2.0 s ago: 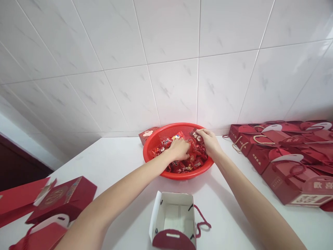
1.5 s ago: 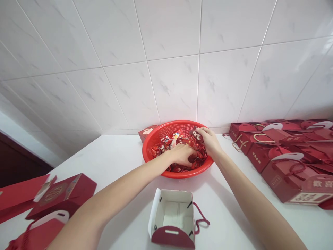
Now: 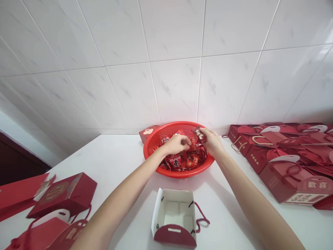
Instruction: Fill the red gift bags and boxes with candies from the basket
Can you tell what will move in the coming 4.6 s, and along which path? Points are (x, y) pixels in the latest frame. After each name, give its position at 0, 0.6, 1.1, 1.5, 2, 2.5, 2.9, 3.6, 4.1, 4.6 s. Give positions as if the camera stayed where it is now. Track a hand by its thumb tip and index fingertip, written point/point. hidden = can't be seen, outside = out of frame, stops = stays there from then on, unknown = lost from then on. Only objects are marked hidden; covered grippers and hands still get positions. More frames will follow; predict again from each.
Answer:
handful of red wrapped candies: (200, 135) (198, 136) (202, 131) (203, 131) (202, 131) (202, 131) (203, 131) (203, 131) (202, 131) (201, 128)
left hand: (188, 148)/(190, 147) (190, 135)/(188, 131) (192, 166)/(199, 162) (193, 154)/(186, 153) (191, 144)/(191, 140) (193, 158)/(203, 155) (191, 154)/(192, 155) (194, 164)/(199, 158) (196, 153)/(193, 157) (189, 139)/(191, 137)
right hand: (198, 127)/(200, 132) (192, 134)/(197, 133) (199, 129)/(204, 129) (199, 130)/(204, 129) (199, 130)/(204, 129) (200, 129)/(205, 129) (199, 130)/(205, 128) (199, 130)/(204, 129) (199, 130)/(204, 129) (198, 126)/(203, 125)

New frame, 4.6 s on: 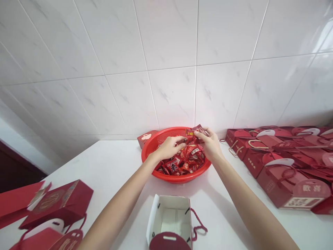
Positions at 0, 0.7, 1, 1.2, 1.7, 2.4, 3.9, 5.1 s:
red gift box with rope handles: (171, 223) (176, 227) (179, 228) (178, 232) (186, 215) stops
handful of red wrapped candies: (197, 133) (179, 189) (173, 198) (173, 195) (184, 180) (173, 220) hidden hidden
left hand: (186, 144)/(188, 142) (163, 204)/(166, 198) (152, 211)/(156, 216) (155, 204)/(158, 205) (161, 190)/(166, 192) (163, 190)/(168, 190) (174, 222)/(180, 191) (177, 221)/(181, 207)
right hand: (194, 131)/(199, 130) (174, 207)/(170, 199) (169, 205)/(165, 209) (168, 201)/(165, 202) (176, 187)/(178, 185) (178, 195)/(170, 194) (193, 218)/(190, 191) (207, 215)/(200, 199)

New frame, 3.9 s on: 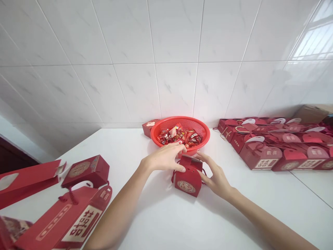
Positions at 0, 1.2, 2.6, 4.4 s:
red gift box with rope handles: (188, 176) (189, 178) (209, 171) outside
left hand: (185, 171)/(186, 156) (186, 171)/(187, 166) (212, 169)/(209, 142) (223, 233)/(226, 216)
right hand: (197, 169)/(194, 154) (207, 164)/(201, 160) (203, 159)/(203, 148) outside

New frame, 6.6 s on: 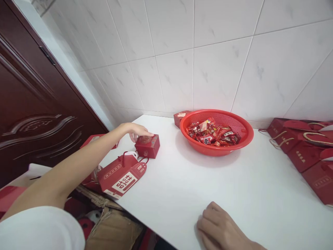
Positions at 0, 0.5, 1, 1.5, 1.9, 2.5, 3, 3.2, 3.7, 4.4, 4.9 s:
red gift box with round gold emblem: hidden (207, 175) (213, 176) (223, 185) (224, 190) (229, 191) (235, 195) (236, 198) (233, 203) (232, 199) (226, 187)
right hand: (204, 222)/(206, 237) (217, 184)/(219, 187) (233, 173)/(226, 177) (247, 157)/(243, 160) (220, 177)/(225, 168) (232, 158)/(229, 157) (234, 160)/(229, 163) (237, 163)/(226, 165) (228, 176)/(230, 173) (244, 193)/(226, 163) (249, 206)/(229, 159)

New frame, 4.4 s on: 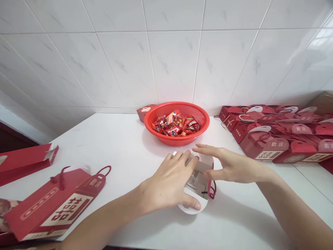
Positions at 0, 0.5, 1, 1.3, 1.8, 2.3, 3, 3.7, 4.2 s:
red gift box with round gold emblem: (196, 183) (192, 174) (187, 163) (182, 162) (181, 154) stops
handful of red and white wrapped candies: hidden hidden hidden hidden hidden hidden (185, 117) (194, 115) (193, 107)
left hand: (200, 206)/(198, 168) (198, 192)/(188, 169) unknown
right hand: (204, 174)/(190, 151) (210, 183)/(193, 147) (199, 174)/(190, 139) (202, 134)/(196, 129) (191, 108)/(190, 110) (190, 113)/(189, 113) (190, 113)/(193, 105) (192, 112)/(195, 104) (193, 108)/(194, 104)

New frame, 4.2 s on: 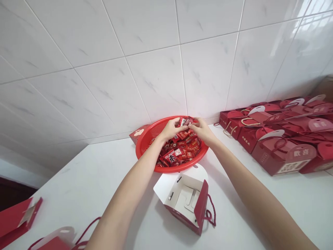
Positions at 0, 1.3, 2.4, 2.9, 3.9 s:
handful of red and white wrapped candies: (188, 124) (189, 124) (195, 119) stops
left hand: (191, 128)/(189, 123) (187, 130)/(189, 117) (192, 153)/(195, 141) (193, 158)/(198, 153) (185, 137)/(185, 133)

